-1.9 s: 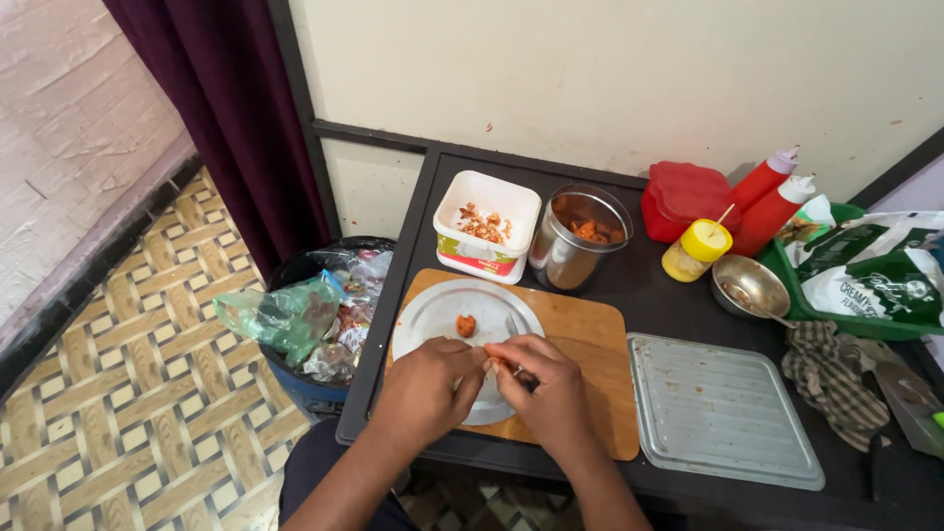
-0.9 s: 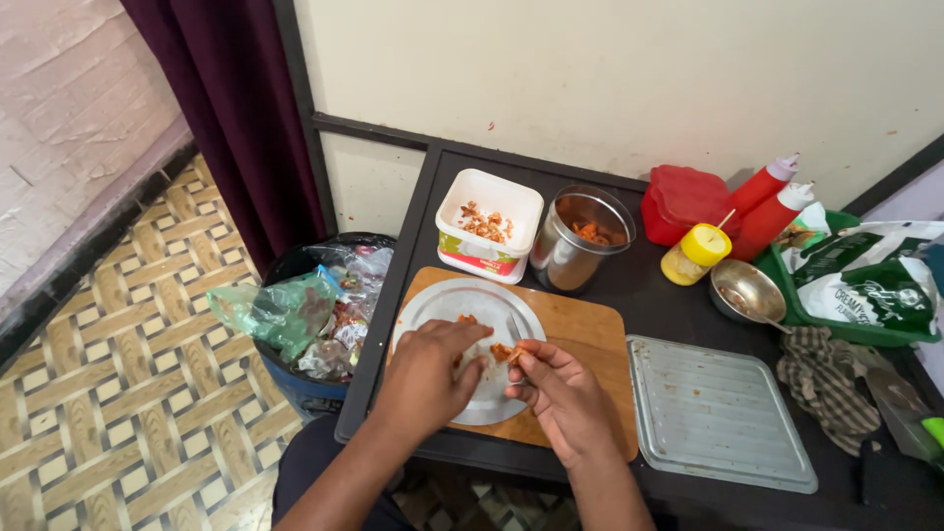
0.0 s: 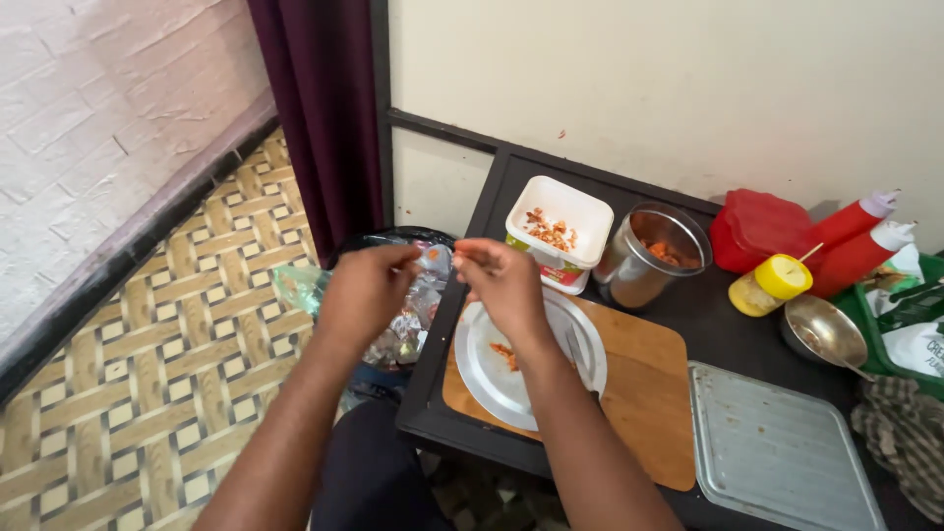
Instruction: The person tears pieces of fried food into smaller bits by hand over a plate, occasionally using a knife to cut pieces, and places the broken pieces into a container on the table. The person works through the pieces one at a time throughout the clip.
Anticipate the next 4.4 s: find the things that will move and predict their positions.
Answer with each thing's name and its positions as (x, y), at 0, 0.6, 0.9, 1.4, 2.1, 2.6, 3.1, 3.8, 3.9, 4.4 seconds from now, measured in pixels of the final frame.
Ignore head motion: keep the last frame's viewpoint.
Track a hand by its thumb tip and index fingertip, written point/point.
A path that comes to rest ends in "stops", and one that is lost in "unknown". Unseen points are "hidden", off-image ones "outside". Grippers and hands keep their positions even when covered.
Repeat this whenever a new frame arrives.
black-handled knife: (584, 372) (584, 372) (584, 372) (584, 372) (577, 414) (550, 382) (584, 380) (600, 375) stops
ragged orange fried food piece: (504, 354) (504, 354) (512, 360) (543, 371) (541, 374) (536, 372) (531, 371) (541, 375) stops
left hand: (420, 272)/(421, 255) (491, 357)/(509, 335) (494, 358)/(507, 348) (535, 394)/(541, 367) (540, 382)/(538, 375) (530, 377)/(530, 374) (538, 377)/(528, 368) (529, 380)/(522, 375) (531, 382)/(523, 378) (529, 385)/(532, 376)
right hand: (464, 264)/(461, 252) (524, 377)/(526, 351) (537, 384)/(533, 355) (592, 389)/(597, 367) (577, 448)/(587, 416) (555, 426)/(558, 390) (585, 410)/(588, 376) (545, 385)/(546, 370) (543, 385)/(545, 370) (539, 391)/(540, 371)

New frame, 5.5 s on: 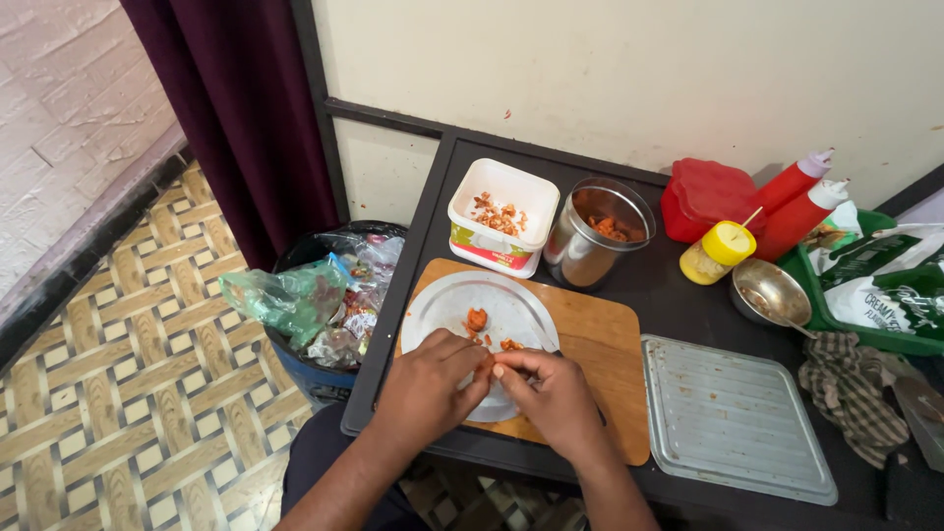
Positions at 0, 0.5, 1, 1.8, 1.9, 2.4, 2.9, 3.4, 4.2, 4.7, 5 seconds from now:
black-handled knife: (558, 354) (558, 354) (558, 354) (558, 354) (558, 354) (558, 354) (557, 351) (556, 348) (509, 390) (528, 395) (509, 397)
ragged orange fried food piece: (491, 361) (490, 355) (486, 359) (491, 380) (493, 383) (484, 361) (488, 367) (492, 371) (492, 360) stops
left hand: (486, 372)/(484, 359) (497, 371)/(488, 357) (486, 366)/(490, 372) (485, 391)/(483, 386) (488, 392)/(483, 387) (479, 375)/(481, 360) (487, 356)/(482, 349) (483, 381)/(481, 360) (486, 372)/(487, 368) stops
right hand: (498, 371)/(493, 359) (503, 369)/(501, 358) (499, 376)/(508, 355) (500, 387)/(508, 371) (503, 388)/(510, 373) (521, 379)/(518, 375) (526, 343)/(525, 333) (564, 382)/(583, 360) (525, 449)/(521, 393) (546, 459)/(542, 400) (523, 461)/(520, 401)

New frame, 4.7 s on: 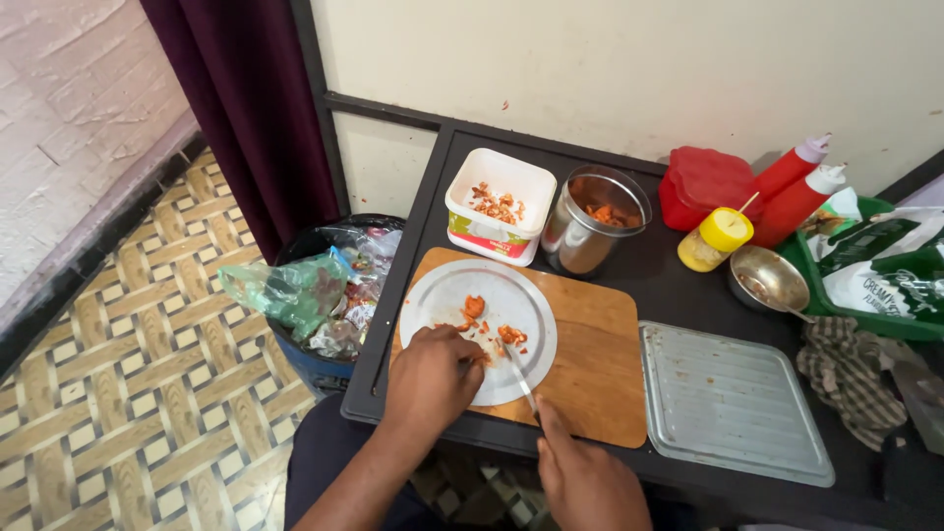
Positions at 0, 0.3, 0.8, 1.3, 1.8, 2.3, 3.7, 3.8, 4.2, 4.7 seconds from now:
black-handled knife: (525, 389) (506, 392) (520, 403) (512, 392) (542, 394) (534, 395) (527, 380) (528, 383) (539, 384) (513, 398)
left hand: (478, 366)/(477, 357) (478, 366)/(479, 362) (467, 351)/(466, 348) (467, 340)/(470, 334) (441, 333)/(438, 332) (400, 306)/(393, 294) (465, 351)/(475, 326) (463, 346)/(467, 331) (454, 322)/(463, 313) (468, 334)/(465, 332)
right hand: (542, 453)/(539, 394) (520, 455)/(517, 395) (545, 472)/(541, 414) (533, 456)/(527, 404) (555, 444)/(552, 387) (544, 444)/(540, 384) (537, 428)/(537, 375) (538, 429)/(538, 377) (545, 426)/(549, 372) (526, 445)/(522, 387)

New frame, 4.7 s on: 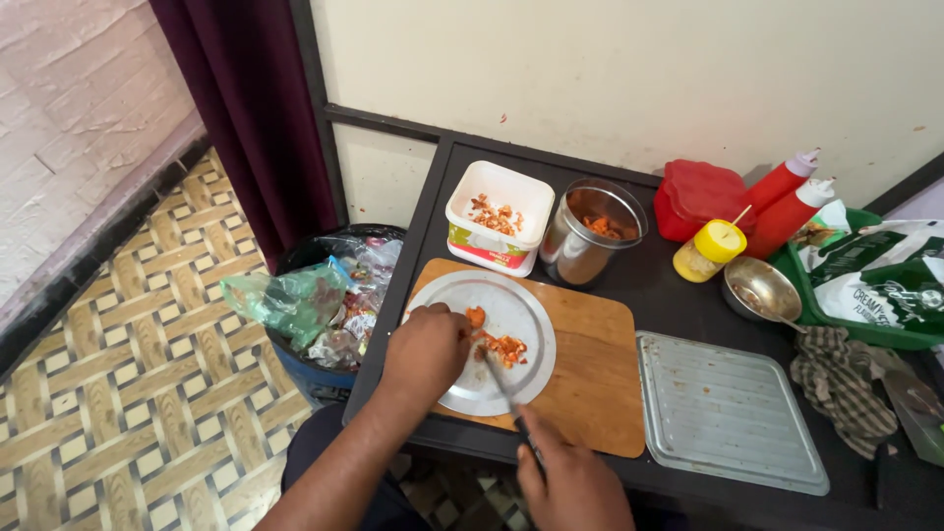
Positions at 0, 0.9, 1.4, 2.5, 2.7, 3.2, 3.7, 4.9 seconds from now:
black-handled knife: (510, 404) (500, 379) (531, 396) (484, 362) (469, 341) (515, 391) (516, 386) (508, 387)
round orange fried food piece: (475, 316) (475, 316) (476, 306) (457, 338) (457, 337) (467, 333) (467, 347) (461, 338)
left hand: (465, 341)/(462, 339) (476, 343)/(475, 344) (474, 335)/(486, 327) (461, 350)/(458, 334) (458, 350)/(458, 333) (458, 336)/(467, 306) (469, 372)/(472, 361) (469, 357)/(467, 346)
right hand: (524, 451)/(519, 393) (515, 440)/(516, 391) (546, 453)/(545, 395) (492, 414)/(493, 365) (480, 391)/(484, 348) (535, 447)/(527, 392) (529, 436)/(527, 381) (521, 435)/(519, 385)

